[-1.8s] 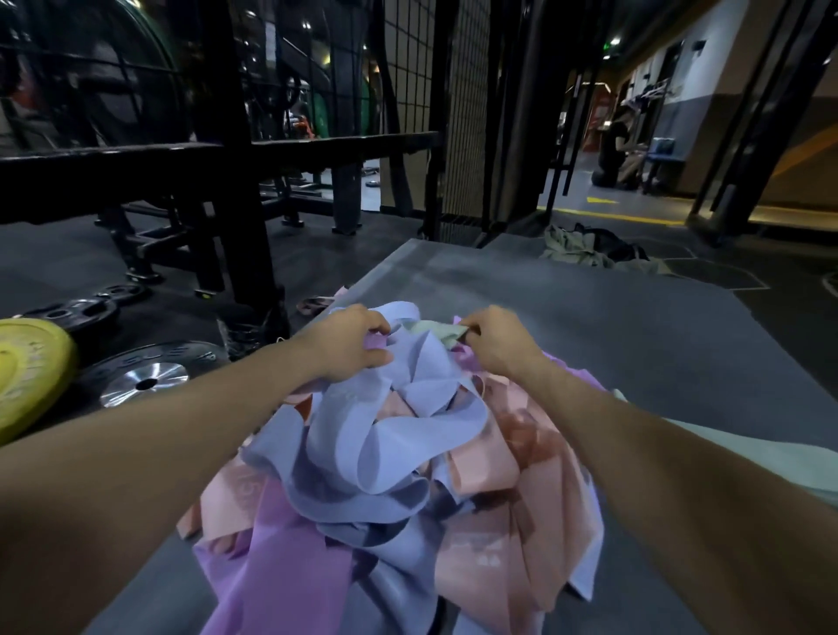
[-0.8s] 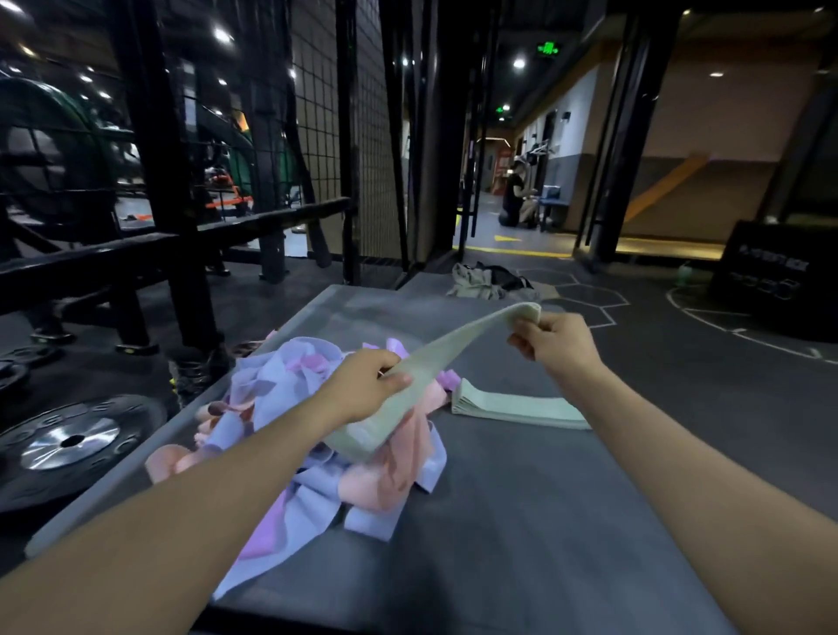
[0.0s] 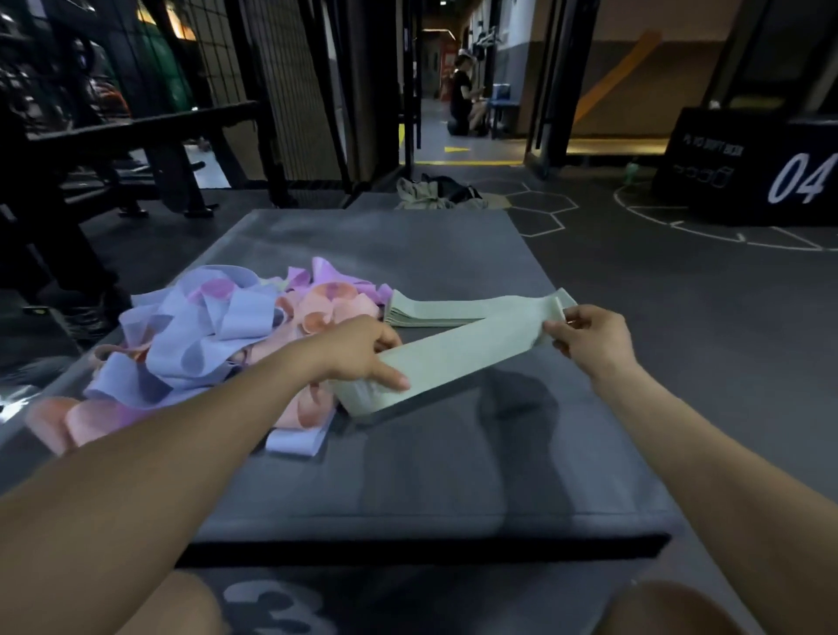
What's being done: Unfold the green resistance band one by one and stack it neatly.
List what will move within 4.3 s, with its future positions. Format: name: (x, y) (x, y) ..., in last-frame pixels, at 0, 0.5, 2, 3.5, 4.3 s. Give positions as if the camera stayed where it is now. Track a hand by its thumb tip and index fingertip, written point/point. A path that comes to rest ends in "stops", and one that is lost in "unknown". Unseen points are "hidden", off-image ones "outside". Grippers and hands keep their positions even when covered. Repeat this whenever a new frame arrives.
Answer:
green resistance band: (445, 356) (485, 310) (460, 316) (476, 317) (461, 317)
bunch of tangled blue bands: (203, 327) (203, 327) (203, 327) (203, 327) (229, 346)
left hand: (411, 385)/(402, 369) (388, 293)/(389, 293) (410, 320)/(407, 292) (461, 296)/(456, 267) (220, 292)/(206, 262)
right hand: (546, 323)/(551, 329) (597, 296)/(597, 296) (464, 323)/(466, 294) (497, 303)/(497, 270) (277, 271)/(282, 259)

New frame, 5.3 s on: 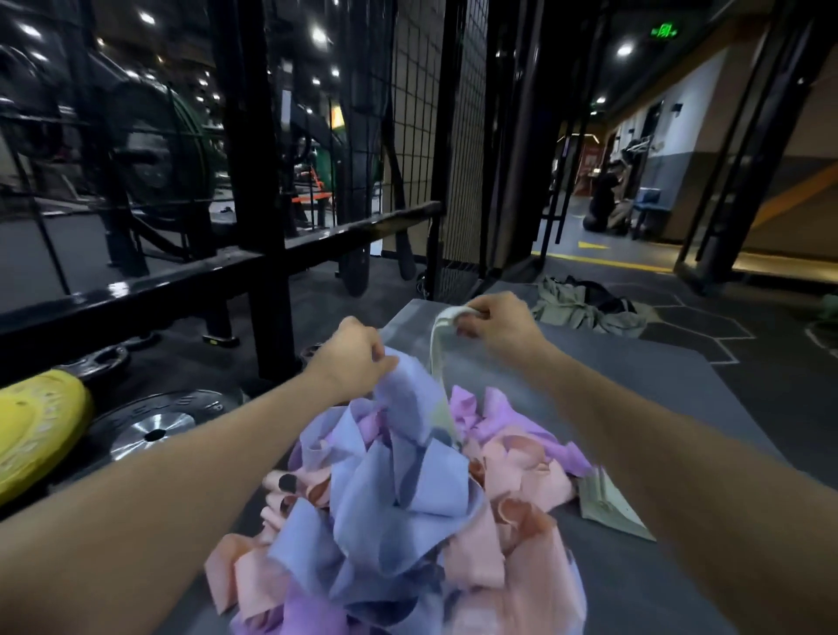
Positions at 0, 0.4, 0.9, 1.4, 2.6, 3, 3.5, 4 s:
green resistance band: (437, 360) (498, 370) (617, 502) outside outside outside (816, 560) (753, 535)
bunch of tangled blue bands: (393, 478) (379, 461) stops
left hand: (392, 355)/(369, 368) (486, 403)/(462, 359) (582, 447)/(601, 425) outside/(703, 564) outside outside (629, 473)/(623, 478) (614, 468)/(605, 464)
right hand: (458, 321)/(463, 330) (539, 298)/(543, 323) (796, 496)/(763, 437) outside outside outside outside outside

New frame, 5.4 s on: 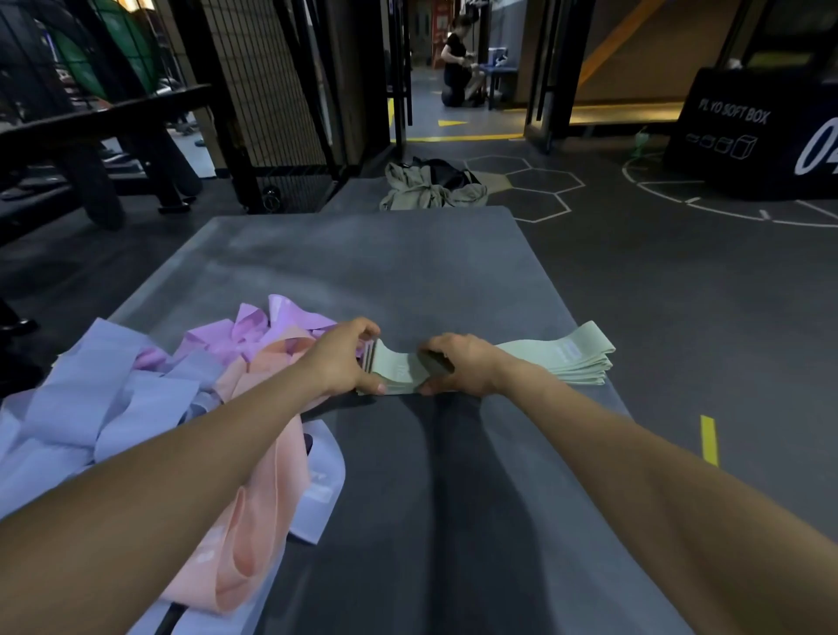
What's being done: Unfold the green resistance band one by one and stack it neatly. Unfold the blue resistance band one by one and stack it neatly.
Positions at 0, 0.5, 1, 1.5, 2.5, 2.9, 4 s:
green resistance band: (504, 354) (489, 363) (480, 366) (509, 364) stops
bunch of tangled blue bands: (105, 399) (105, 399) (105, 399) (105, 399) (188, 353) (192, 288) (136, 404)
left hand: (387, 391)/(379, 331) (459, 398)/(454, 350) (448, 384)/(449, 325) (243, 413)/(243, 368) outside outside (4, 523)/outside
right hand: (418, 391)/(422, 351) (526, 388)/(522, 343) (504, 387)/(499, 330) (292, 441)/(307, 386) (124, 281)/(97, 286) (108, 158)/(61, 147) (134, 422)/(120, 408)

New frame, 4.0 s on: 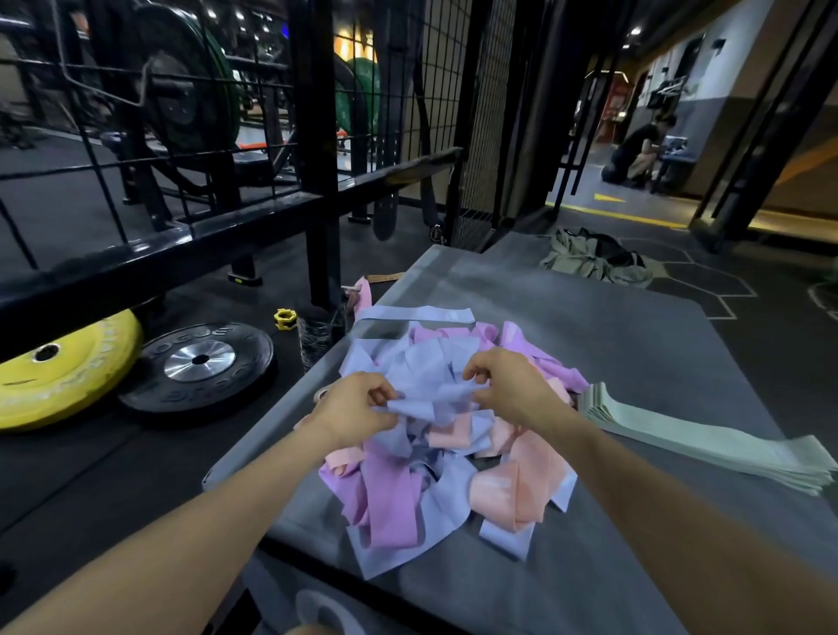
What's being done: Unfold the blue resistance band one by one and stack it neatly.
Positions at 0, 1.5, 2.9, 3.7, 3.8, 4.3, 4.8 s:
blue resistance band: (416, 314) (446, 298) outside (814, 572) (814, 572) (822, 582) (804, 583)
left hand: (396, 419)/(397, 403) (434, 305)/(430, 285) (777, 538)/(726, 513) (590, 461)/(593, 448) (584, 462)/(588, 446) (638, 500)/(639, 468) (631, 497)/(636, 473)
right hand: (479, 388)/(465, 375) (470, 298)/(464, 295) outside outside outside (805, 560)/(800, 533) (786, 562)/(770, 538)

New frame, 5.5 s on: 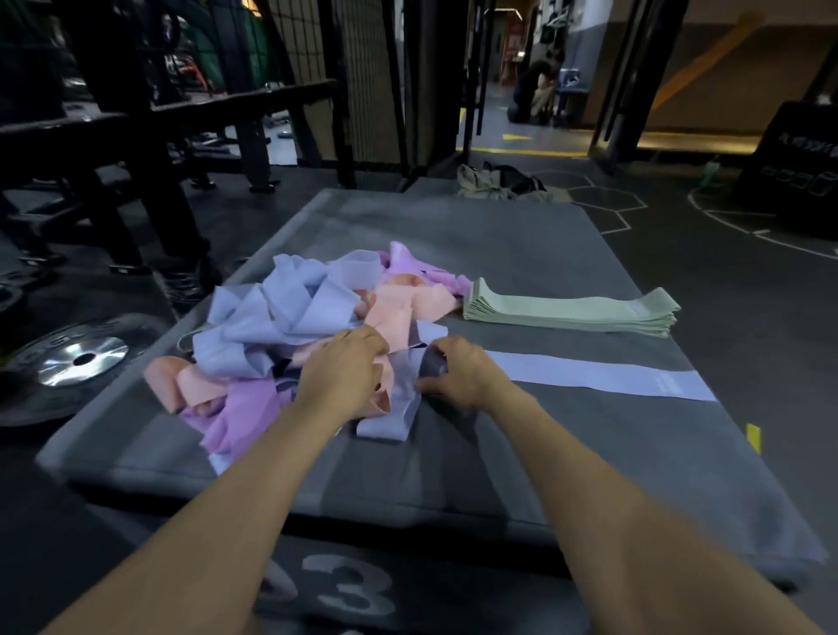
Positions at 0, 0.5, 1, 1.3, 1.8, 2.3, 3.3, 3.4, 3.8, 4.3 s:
blue resistance band: (403, 386) (420, 355) (460, 334) (461, 348) (459, 342) (457, 327) (575, 290) (575, 299) (589, 337) (573, 372)
left hand: (371, 363)/(385, 346) (366, 355)/(376, 340) (471, 313)/(466, 291) (474, 297)/(473, 293) (452, 279)/(464, 300) (477, 213)/(490, 241) (624, 302)/(597, 277) (596, 334)/(574, 321) (481, 346)/(475, 348) (479, 344)/(472, 342)
right hand: (417, 384)/(436, 367) (465, 324)/(456, 325) (496, 288)/(493, 284) (504, 285)/(488, 285) (485, 292)/(477, 290) (498, 239)/(511, 243) (703, 117)/(709, 131) (747, 148)/(741, 163) (776, 318)/(768, 321) (717, 367)/(710, 370)

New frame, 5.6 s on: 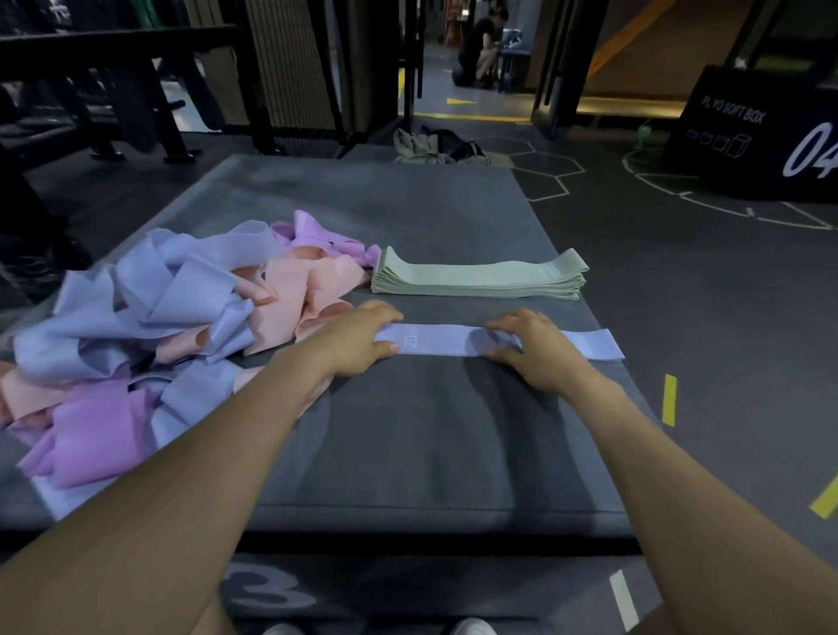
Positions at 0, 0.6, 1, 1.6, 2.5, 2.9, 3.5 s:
blue resistance band: (471, 340) (513, 342) stops
blue resistance band: hidden (202, 294) (200, 308) (272, 266) (308, 282) (333, 296) (386, 311)
left hand: (397, 339)/(402, 309) (154, 324)/(161, 286) (152, 326)/(154, 287) (297, 301)/(275, 245) (310, 281)/(319, 264) (329, 302)/(317, 314) (393, 365)/(384, 325)
right hand: (487, 349)/(483, 325) (246, 289)/(259, 261) (219, 283)/(214, 283) (322, 257)/(316, 267) (319, 263)/(315, 261) (379, 207)/(373, 214) (440, 202)/(439, 234)

